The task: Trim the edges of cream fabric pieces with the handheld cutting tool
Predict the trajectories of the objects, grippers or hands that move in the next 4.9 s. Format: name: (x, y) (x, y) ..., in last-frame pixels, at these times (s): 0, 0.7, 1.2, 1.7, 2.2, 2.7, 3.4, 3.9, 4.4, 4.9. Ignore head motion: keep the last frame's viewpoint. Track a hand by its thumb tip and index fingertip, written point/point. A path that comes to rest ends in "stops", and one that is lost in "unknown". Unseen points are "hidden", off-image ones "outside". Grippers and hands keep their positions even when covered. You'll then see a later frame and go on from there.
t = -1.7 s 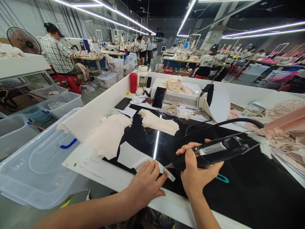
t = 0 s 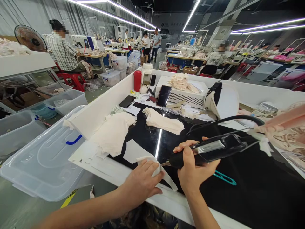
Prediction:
black handheld cutting tool: (208, 150) (214, 142) (234, 165) (225, 163) (225, 163) (224, 163) (224, 156) (221, 153) (215, 150) (217, 157)
cream fabric piece: (144, 158) (151, 160) (152, 158) (146, 159) (146, 157) (146, 156) (147, 157) (147, 156) (146, 158) (148, 159)
left hand: (160, 193)/(163, 174) (142, 165)/(153, 165) (150, 168)/(153, 163) (157, 175)/(160, 177) (161, 175)/(165, 174) (161, 174)/(164, 172) (160, 178)/(163, 173) (160, 178)/(164, 173) (162, 179)/(165, 174) (160, 180)/(163, 172)
right hand: (184, 144)/(203, 141) (190, 137)/(211, 134) (198, 156)/(220, 149) (192, 155)/(214, 149) (192, 155)/(214, 149) (193, 156)/(215, 150) (194, 148)/(213, 143) (192, 146)/(211, 141) (187, 144)/(207, 140) (188, 151)/(207, 145)

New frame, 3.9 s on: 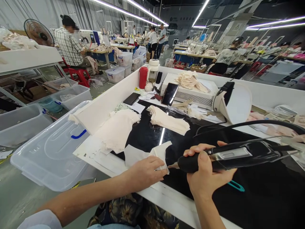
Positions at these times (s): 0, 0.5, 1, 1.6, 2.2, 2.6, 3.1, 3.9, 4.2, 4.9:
black handheld cutting tool: (233, 157) (226, 153) (227, 161) (225, 161) (218, 153) (217, 151) (218, 159) (215, 157) (218, 158) (218, 158)
cream fabric piece: (150, 155) (149, 156) (151, 157) (153, 156) (153, 156) (155, 155) (160, 171) (151, 173) (150, 176) (149, 177)
left hand: (163, 177)/(167, 172) (164, 178)/(168, 174) (163, 179)/(166, 172) (160, 177)/(165, 170) (159, 177)/(164, 169) (158, 176)/(163, 169) (162, 196)/(166, 175) (157, 166)/(160, 164) (156, 167)/(160, 164) (154, 169)/(160, 165)
right hand: (200, 148)/(221, 144) (195, 146)/(217, 142) (195, 152)/(216, 148) (193, 152)/(215, 148) (192, 146)/(212, 142) (192, 143)/(212, 140) (192, 150)/(209, 146) (191, 150)/(207, 146) (191, 150)/(209, 146) (191, 150)/(210, 146)

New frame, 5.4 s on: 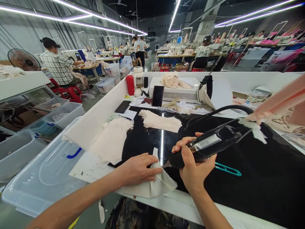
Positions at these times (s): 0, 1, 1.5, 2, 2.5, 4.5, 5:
black handheld cutting tool: hidden (184, 136) (179, 131) (196, 132) (234, 136) outside outside
cream fabric piece: (152, 183) (153, 183) (154, 183) (159, 171) (150, 179) (162, 174) (162, 177)
left hand: (156, 179)/(161, 171) (157, 179)/(162, 170) (157, 179)/(162, 169) (160, 177)/(164, 162) (156, 161)/(157, 162) (170, 177)/(167, 175) (176, 186)/(169, 180)
right hand: (181, 144)/(198, 136) (175, 137)/(190, 131) (173, 134)/(188, 128) (177, 134)/(190, 130) (197, 143)/(206, 134) unknown

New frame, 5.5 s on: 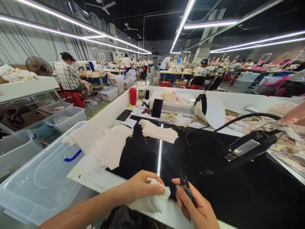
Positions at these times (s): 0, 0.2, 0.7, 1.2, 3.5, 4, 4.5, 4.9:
cream fabric piece: (152, 198) (151, 197) (150, 197) (153, 196) (158, 189) (136, 187) (144, 167) (159, 120)
teal thread snips: hidden (186, 194) (173, 196) (171, 198) (206, 182) (206, 182) hidden hidden
left hand: (169, 194)/(163, 192) (166, 190)/(162, 190) (165, 195)/(163, 193) (164, 196)/(163, 195) (166, 192)/(165, 191) (146, 179)/(147, 178) (141, 152)/(141, 154) (149, 124)/(151, 124)

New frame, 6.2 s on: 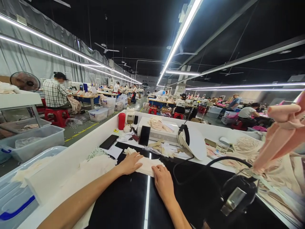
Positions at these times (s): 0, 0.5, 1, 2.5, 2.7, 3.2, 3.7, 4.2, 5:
cream fabric piece: (91, 175) (91, 175) (86, 192) (130, 197) (128, 203) (120, 196) (121, 197) (123, 209) (123, 210)
left hand: (141, 165)/(143, 157) (99, 159)/(97, 159) (93, 162)/(93, 168) (138, 183)/(138, 176) (141, 197)/(135, 192) (130, 173)/(125, 181) (129, 173)/(124, 183) (131, 195)/(133, 185) (101, 221)/outside
right hand: (157, 171)/(152, 170) (157, 172)/(151, 169) (157, 172)/(152, 171) (138, 182)/(138, 182) (138, 182)/(139, 186) (134, 193)/(130, 203) (130, 202)/(130, 212) (133, 189)/(127, 192) (145, 205)/(143, 205)

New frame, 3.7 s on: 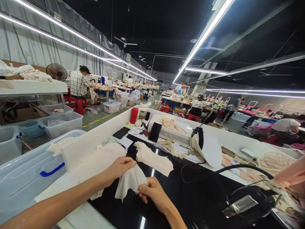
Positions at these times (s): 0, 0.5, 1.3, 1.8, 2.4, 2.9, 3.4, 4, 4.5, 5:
black handheld cutting tool: (242, 207) (242, 207) (242, 207) (242, 207) (242, 207) (222, 196) (195, 177) (187, 172) stops
cream fabric piece: (131, 179) (132, 190) (127, 190) (132, 210) (139, 211) (134, 210) (134, 209) (136, 207) stops
left hand: (138, 161)/(133, 169) (139, 181)/(141, 173) (112, 195)/(106, 201) (145, 220)/(148, 216) (144, 222)/(150, 222) (141, 223)/(149, 223) (153, 220)/(158, 221) (154, 217)/(156, 220) (153, 218)/(151, 221) (152, 218)/(153, 218)
right hand: (137, 186)/(136, 195) (141, 176)/(135, 178) (150, 192)/(148, 192) outside (227, 225)/(238, 210) (203, 196)/(218, 180) (185, 176)/(196, 168) (181, 176)/(189, 167) (178, 178)/(186, 169) (178, 177)/(185, 169)

